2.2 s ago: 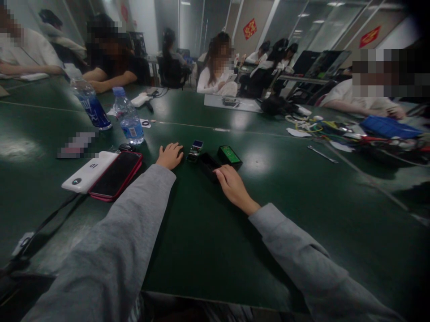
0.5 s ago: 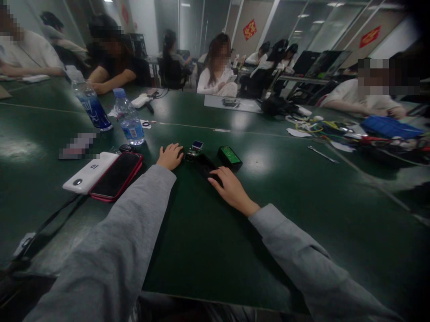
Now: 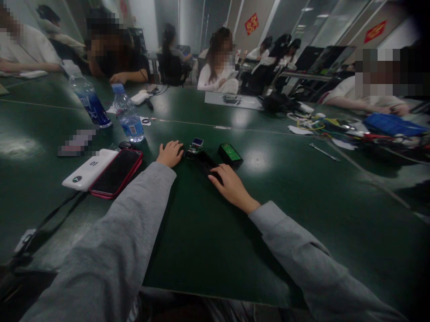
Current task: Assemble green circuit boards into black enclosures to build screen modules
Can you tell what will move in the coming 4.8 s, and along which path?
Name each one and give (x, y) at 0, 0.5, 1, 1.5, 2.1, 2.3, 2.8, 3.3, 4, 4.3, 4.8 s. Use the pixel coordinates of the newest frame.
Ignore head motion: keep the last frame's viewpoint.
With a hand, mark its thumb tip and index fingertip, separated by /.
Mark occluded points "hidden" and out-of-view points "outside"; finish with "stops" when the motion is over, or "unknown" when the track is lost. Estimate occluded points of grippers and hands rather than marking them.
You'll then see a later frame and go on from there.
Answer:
black plastic enclosure: (208, 165) (208, 164) (207, 164) (207, 164) (207, 164) (207, 164) (207, 164) (207, 164) (211, 162) (219, 156) (209, 161)
right hand: (211, 177)/(210, 173) (210, 177)/(210, 173) (210, 177)/(210, 173) (210, 177)/(210, 173) (210, 177)/(210, 173) (210, 178)/(210, 172) (210, 177)/(210, 173) (210, 177)/(210, 172) (215, 173)/(215, 169) (223, 168)/(223, 163) (223, 174)/(212, 162)

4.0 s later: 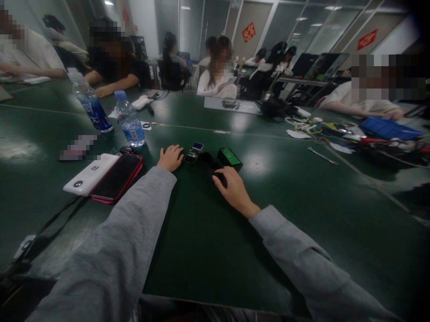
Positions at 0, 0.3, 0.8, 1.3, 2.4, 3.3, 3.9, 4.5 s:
black plastic enclosure: (211, 166) (219, 161) (208, 165) (208, 171) stops
black plastic enclosure: (230, 160) (230, 160) (230, 160) (230, 160) (228, 161) (228, 163) (227, 160) (234, 153)
green circuit board with screen: (230, 157) (230, 157) (230, 157) (230, 157) (230, 157) (222, 163) stops
right hand: (215, 178)/(214, 173) (223, 172)/(222, 167) (223, 179)/(212, 167) (214, 187)/(199, 184) (231, 169)/(236, 154) (225, 173)/(230, 160) (231, 173)/(228, 158) (236, 167)/(242, 151)

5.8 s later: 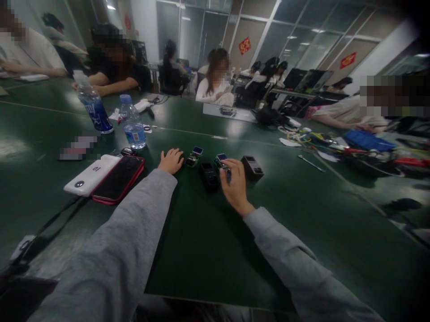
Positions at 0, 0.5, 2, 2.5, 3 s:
green circuit board with screen: (223, 164) (224, 164) (226, 168) (362, 230) (409, 251)
right hand: (222, 170)/(222, 160) (206, 181)/(207, 168) (228, 179)/(227, 169) (371, 249)/(369, 239) (346, 208)/(353, 192)

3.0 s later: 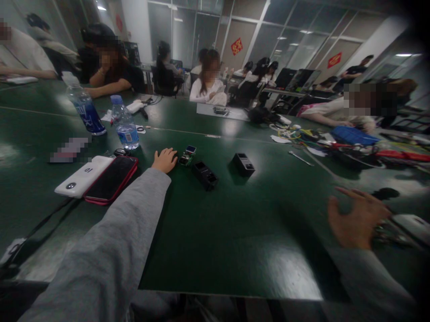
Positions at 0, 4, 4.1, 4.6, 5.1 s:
black plastic enclosure: (206, 175) (206, 175) (206, 175) (206, 175) (198, 165)
black plastic enclosure: (243, 165) hidden (326, 198) (202, 155) (202, 155)

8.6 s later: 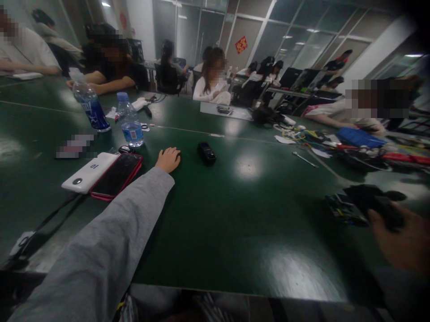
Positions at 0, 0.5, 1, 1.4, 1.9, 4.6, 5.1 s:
black plastic enclosure: hidden hidden (331, 202) (244, 187) (198, 168) stops
black plastic enclosure: (206, 154) (206, 154) (206, 154) (206, 154) (206, 154) (217, 155) (216, 155)

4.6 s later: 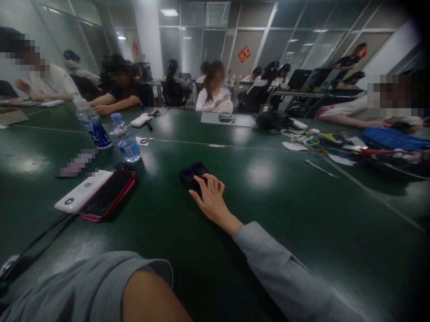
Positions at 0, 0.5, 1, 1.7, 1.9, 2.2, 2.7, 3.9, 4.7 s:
black plastic enclosure: (190, 181) (190, 181) (190, 181) (189, 180) (190, 179) (190, 178) (190, 180) (166, 199) (168, 199)
black plastic enclosure: (201, 173) (200, 172) (201, 173) (200, 171) (199, 171) (199, 171) (199, 172) (183, 188) (185, 187)
right hand: (192, 191)/(195, 177) (192, 191)/(195, 177) (192, 191)/(195, 178) (191, 192)/(195, 177) (191, 192)/(195, 176) (192, 192)/(195, 176) (193, 191)/(196, 174) (178, 204)/(179, 191) (178, 210)/(183, 188)

